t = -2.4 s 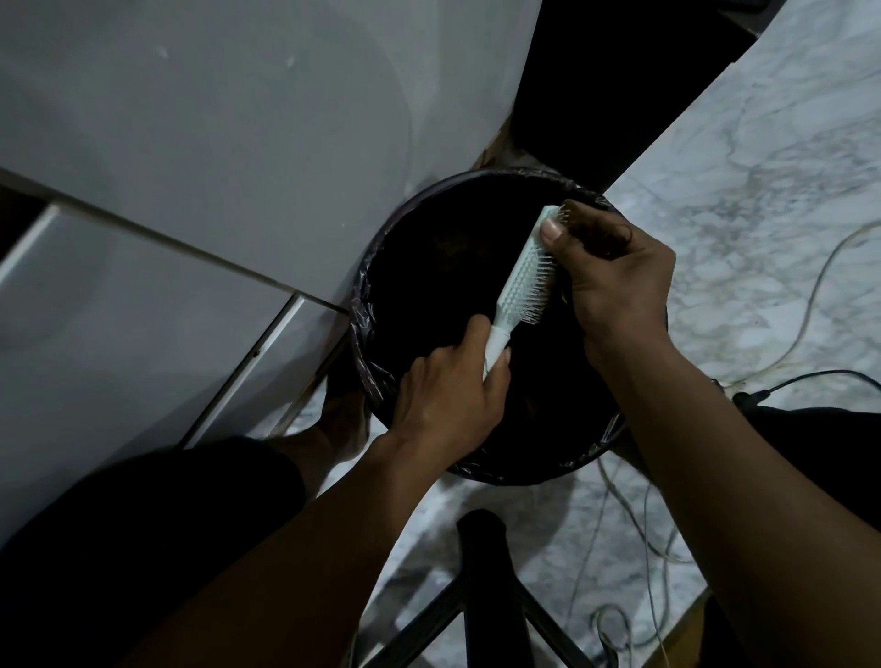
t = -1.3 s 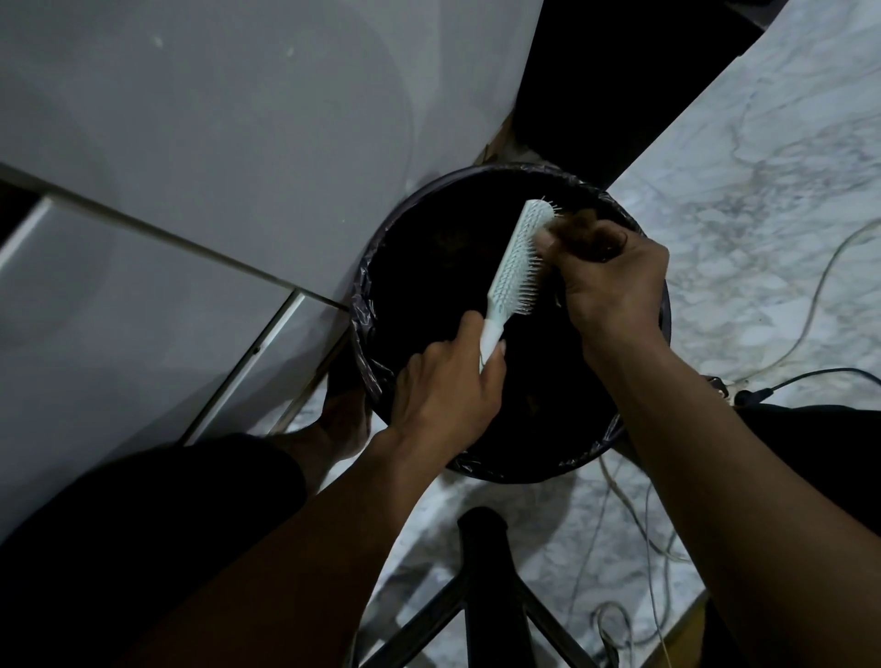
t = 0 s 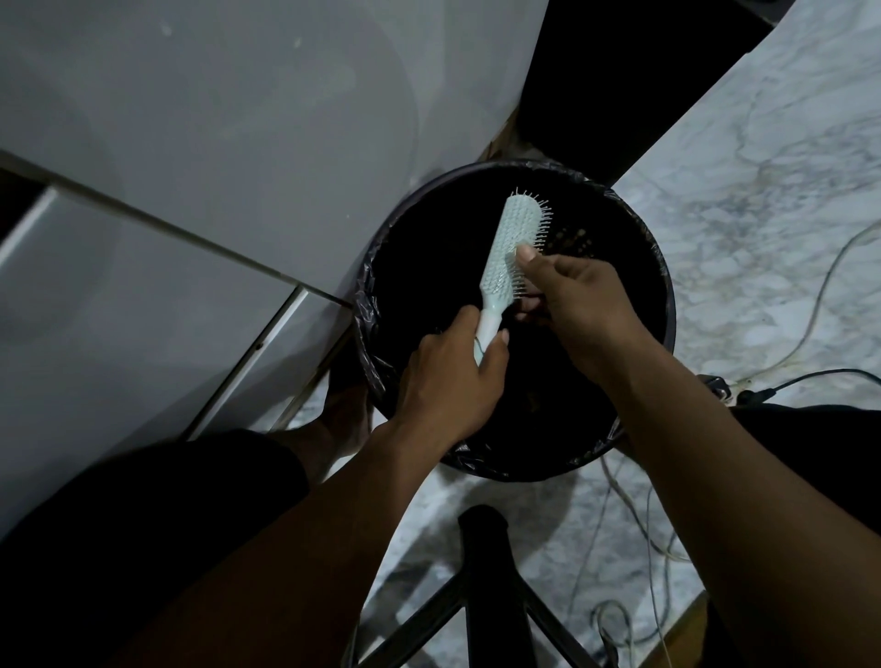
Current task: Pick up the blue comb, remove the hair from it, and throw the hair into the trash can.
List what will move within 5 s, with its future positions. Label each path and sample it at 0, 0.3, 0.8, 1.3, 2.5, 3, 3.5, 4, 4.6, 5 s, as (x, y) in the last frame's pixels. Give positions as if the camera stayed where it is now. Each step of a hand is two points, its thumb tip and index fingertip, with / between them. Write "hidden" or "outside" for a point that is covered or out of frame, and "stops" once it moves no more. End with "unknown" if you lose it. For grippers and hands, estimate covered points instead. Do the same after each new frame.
light blue hairbrush: (501, 282) (507, 283) (498, 286) (517, 290) (494, 294) (504, 297) (495, 299) (509, 296) stops
right hand: (519, 248)/(504, 277) (537, 241)/(539, 277) (498, 260)/(529, 225) (561, 238)/(548, 265) (588, 234)/(566, 280) (524, 259)/(537, 266) (486, 272)/(510, 242) (531, 250)/(528, 259) (529, 241)/(538, 275) (552, 241)/(547, 277)

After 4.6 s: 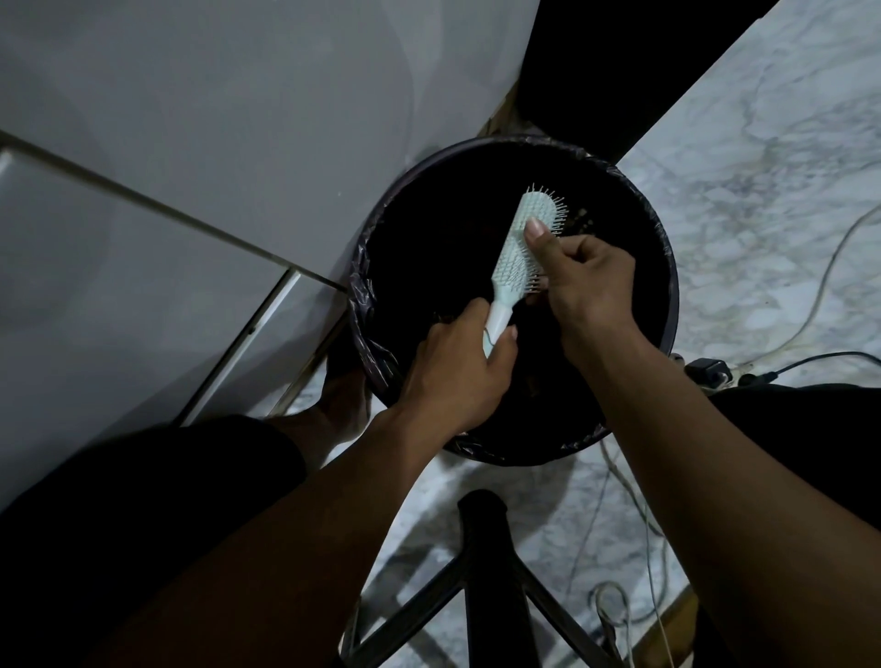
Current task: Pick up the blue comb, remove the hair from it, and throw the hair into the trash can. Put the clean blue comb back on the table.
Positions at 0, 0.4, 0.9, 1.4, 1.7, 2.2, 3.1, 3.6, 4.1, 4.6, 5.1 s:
light blue hairbrush: (511, 278) (511, 278) (489, 273) (497, 273) (517, 281) (522, 279) (458, 267) hidden hidden hidden hidden
left hand: (514, 326)/(492, 340) (511, 327)/(487, 337) (499, 317)/(475, 333) (504, 316)/(485, 337) (518, 328)/(494, 347) (518, 327)/(493, 343) (477, 304)/(456, 318) unknown
right hand: (529, 220)/(537, 255) (553, 220)/(547, 258) (559, 225)/(570, 238) (554, 229)/(549, 241) (540, 213)/(540, 242) (595, 206)/(581, 251) (524, 268)/(523, 249) unknown

